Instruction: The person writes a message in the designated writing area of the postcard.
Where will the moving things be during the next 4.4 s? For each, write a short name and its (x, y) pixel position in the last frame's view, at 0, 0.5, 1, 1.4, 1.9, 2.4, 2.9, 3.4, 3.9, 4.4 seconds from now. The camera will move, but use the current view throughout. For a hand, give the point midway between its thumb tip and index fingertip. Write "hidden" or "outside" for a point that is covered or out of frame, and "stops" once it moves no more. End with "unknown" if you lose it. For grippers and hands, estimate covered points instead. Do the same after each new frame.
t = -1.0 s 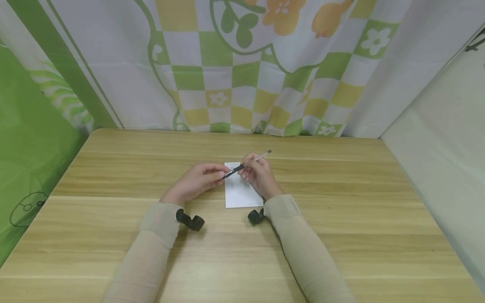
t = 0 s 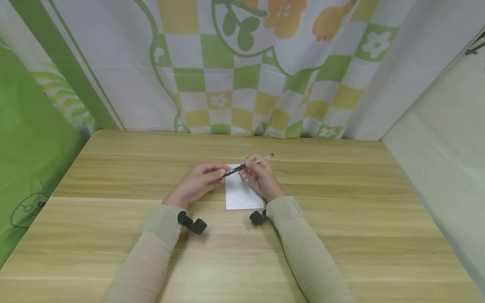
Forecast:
pen with black cap: (249, 165) (248, 166) (242, 168) (235, 166) (230, 174) (232, 179) (242, 175) (260, 173) (272, 174) hidden
left hand: (230, 172) (227, 167) (220, 163) (213, 158) stops
right hand: (248, 164) (247, 166) (242, 169) (243, 166) (237, 175) (239, 182) (249, 179) (267, 175) (277, 175) unknown

